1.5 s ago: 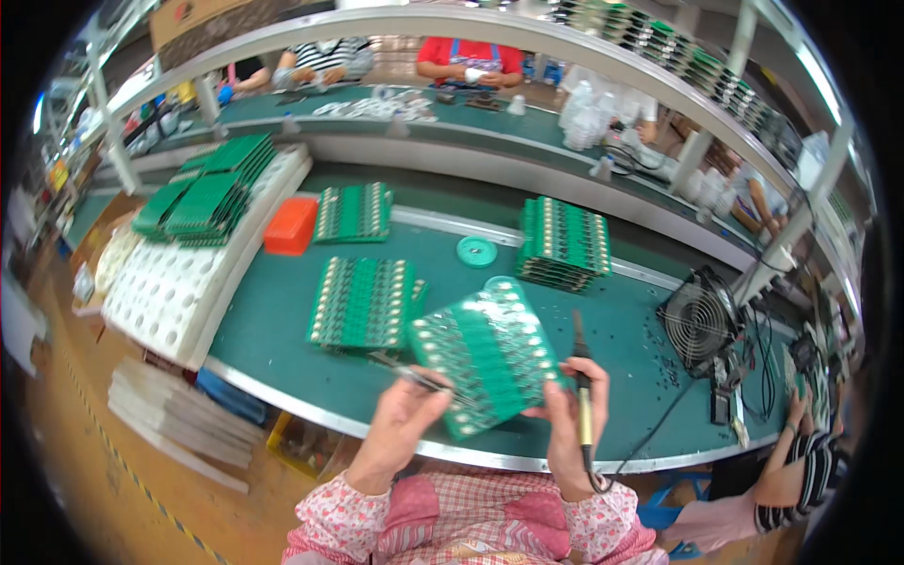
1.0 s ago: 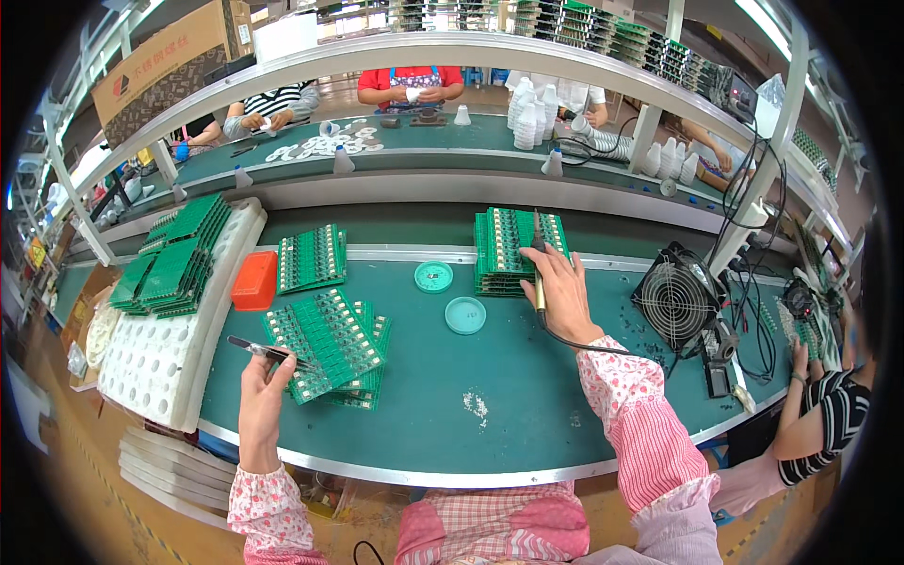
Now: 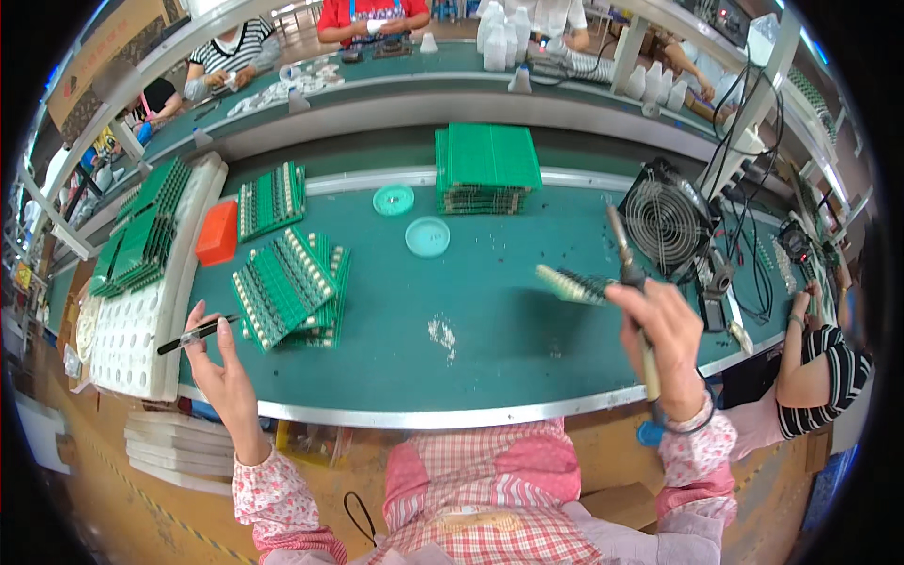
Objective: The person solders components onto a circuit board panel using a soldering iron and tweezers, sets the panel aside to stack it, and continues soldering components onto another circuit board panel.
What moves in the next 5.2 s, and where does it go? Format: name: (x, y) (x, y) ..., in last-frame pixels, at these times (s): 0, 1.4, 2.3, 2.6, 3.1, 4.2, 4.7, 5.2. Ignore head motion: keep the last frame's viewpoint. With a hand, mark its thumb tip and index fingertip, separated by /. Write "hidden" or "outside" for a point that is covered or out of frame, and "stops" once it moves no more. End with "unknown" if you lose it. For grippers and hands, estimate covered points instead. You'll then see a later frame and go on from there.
green circuit board panel: (576, 285) (529, 372) stops
soldering iron: (637, 304) (553, 391) (623, 368) (622, 369) (612, 376) (614, 378) (612, 379) (591, 370)
metal tweezers: (196, 333) (398, 375) (404, 379) (405, 380) (406, 381) (404, 384) (405, 382) (445, 353)
thin solder wire: hidden (408, 362) (389, 382) (389, 381) (391, 382) (392, 386) (392, 385) (425, 358)
left hand: (225, 325)/(213, 310) (421, 380)/(420, 367) (423, 381)/(425, 374) (424, 380)/(427, 376) (422, 381)/(424, 376) (422, 383)/(423, 375) (422, 381)/(425, 376) (466, 358)/(465, 351)
right hand: (628, 325)/(615, 291) (541, 402)/(536, 384) (604, 362)/(612, 347) (604, 364)/(610, 349) (589, 374)/(599, 355) (594, 374)/(601, 360) (590, 374)/(597, 361) (569, 375)/(575, 354)

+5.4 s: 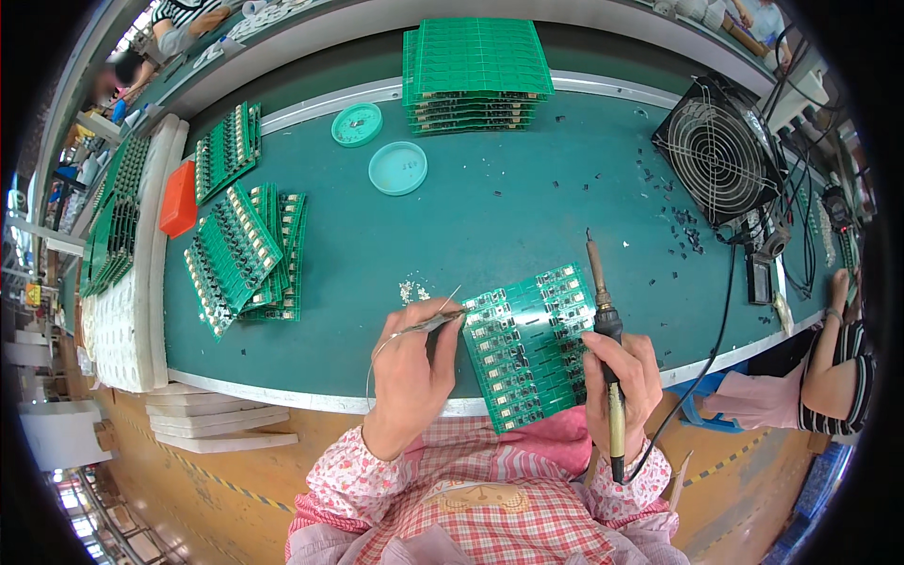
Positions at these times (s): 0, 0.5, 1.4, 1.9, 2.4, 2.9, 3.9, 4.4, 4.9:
soldering iron: (610, 355) (604, 361) (570, 369) (572, 360) (563, 364) (573, 358) (575, 352) (608, 345) (609, 347)
metal tweezers: (428, 323) (430, 328) (433, 327) (434, 328) (437, 327) (437, 326) (412, 372) (360, 318) (360, 320)
thin solder wire: (401, 331) (402, 336) (404, 338) (403, 338) (404, 338) (404, 337) (365, 326) (347, 320) (347, 323)
left hand: (447, 322)/(452, 315) (452, 327)/(453, 314) (453, 326)/(452, 321) (455, 326)/(455, 317) (456, 328)/(457, 314) (456, 325)/(455, 319) (426, 370)/(436, 356) (386, 322)/(385, 310) unknown
right hand: (580, 354)/(590, 335) (574, 359)/(586, 341) (549, 377)/(560, 356) (554, 360)/(551, 347) (541, 366)/(539, 353) (544, 379)/(550, 348) (539, 378)/(537, 368) (578, 352)/(580, 339) (580, 353)/(580, 341)

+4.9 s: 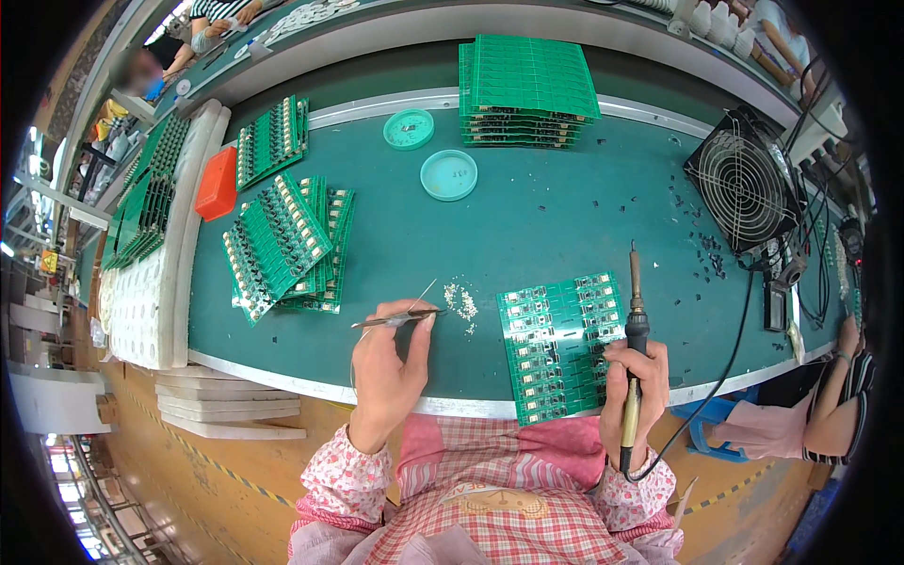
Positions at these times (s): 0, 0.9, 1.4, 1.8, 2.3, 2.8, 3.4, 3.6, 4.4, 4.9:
soldering iron: (636, 360) (635, 360) (635, 360) (636, 360) (637, 361) (639, 365) (623, 383) (613, 385) (608, 385) (595, 380)
metal tweezers: (400, 318) (400, 322) (401, 325) (408, 325) (417, 326) (468, 323) (473, 326) stops
thin solder wire: (387, 319) (387, 323) (388, 324) (392, 326) (398, 329) (436, 327) (440, 329) stops
right hand: (608, 365)/(610, 353) (608, 366)/(610, 354) (608, 367)/(612, 355) (608, 366)/(611, 354) (609, 366)/(615, 353) (613, 370)/(626, 348) (600, 382)/(607, 365) (598, 391)/(598, 374) (590, 387)/(588, 378) (571, 379)/(569, 371)

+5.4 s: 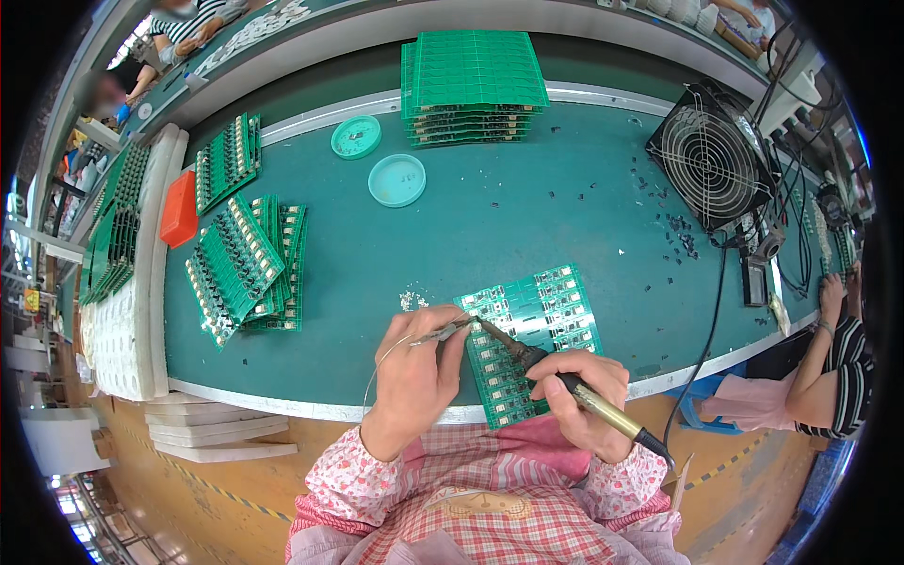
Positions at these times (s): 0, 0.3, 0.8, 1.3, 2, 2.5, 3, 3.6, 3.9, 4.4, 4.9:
soldering iron: (565, 379) (589, 383) (589, 372) (590, 373) (592, 373) (591, 373) (590, 374) (590, 374) (592, 392) (585, 399) (576, 390)
metal tweezers: (441, 332) (439, 332) (378, 334) (386, 344) (388, 346) (389, 347) (432, 341) (439, 339) stops
thin solder wire: (404, 339) (403, 339) (364, 337) (368, 349) (369, 349) (370, 352) (401, 347) (405, 345) stops
left hand: (456, 332)/(460, 322) (457, 331)/(459, 322) (410, 336)/(409, 322) (414, 347)/(414, 334) (414, 348)/(417, 336) (416, 348)/(419, 339) (455, 343)/(458, 336) stops
right hand: (538, 382)/(537, 375) (568, 382)/(567, 371) (566, 371)/(573, 356) (569, 371)/(573, 355) (570, 371)/(574, 356) (570, 371)/(574, 357) (567, 371)/(572, 360) (566, 374)/(573, 360) (577, 398)/(576, 381) (569, 414)/(565, 394) (554, 390)/(550, 380)

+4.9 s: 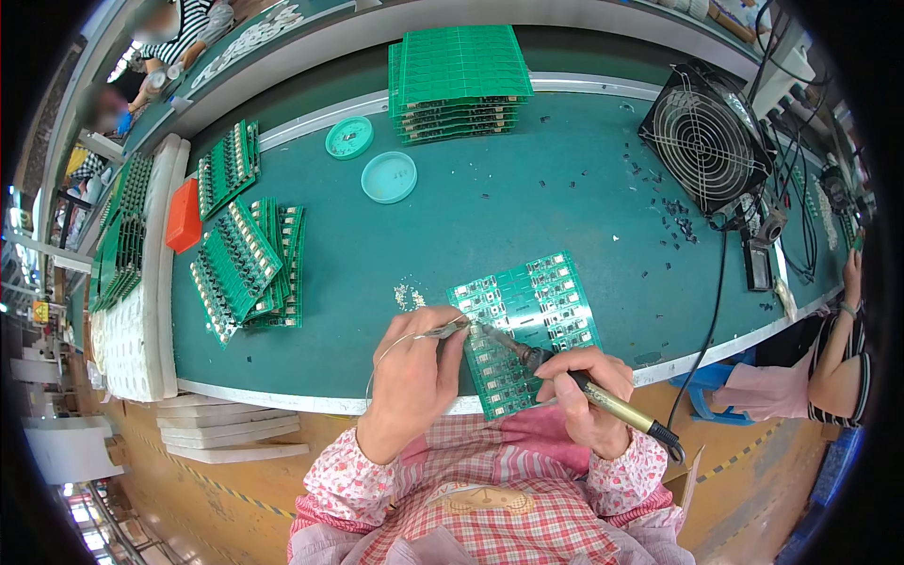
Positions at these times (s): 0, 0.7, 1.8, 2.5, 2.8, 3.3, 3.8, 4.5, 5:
green circuit board panel: (525, 335) (525, 335) (521, 309) stops
soldering iron: (572, 379) (564, 380) (555, 324) (569, 330) (570, 330) (571, 331) (568, 331) (581, 354) (571, 367)
metal tweezers: (441, 331) (442, 329) (380, 331) (378, 335) (393, 332) (418, 328) (431, 313) (432, 315) (437, 317)
thin solder wire: (404, 336) (404, 337) (363, 336) (360, 341) (372, 339) (393, 335) (400, 322) stops
left hand: (455, 333)/(457, 321) (456, 333)/(456, 323) (405, 332)/(404, 320) (404, 336)/(405, 326) unknown
right hand: (549, 379)/(545, 369) (536, 381)/(532, 374) (520, 359)/(537, 299) (535, 351)/(556, 302) unknown

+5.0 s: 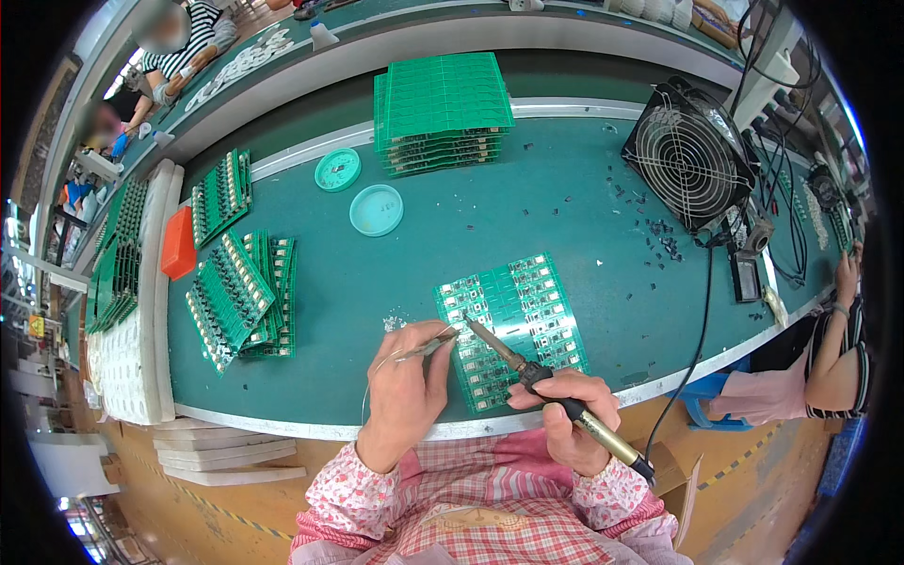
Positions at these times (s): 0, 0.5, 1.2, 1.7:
right hand: (534, 403)/(535, 385) (533, 399)/(535, 382) (521, 382)/(521, 369) (510, 385)/(512, 373)

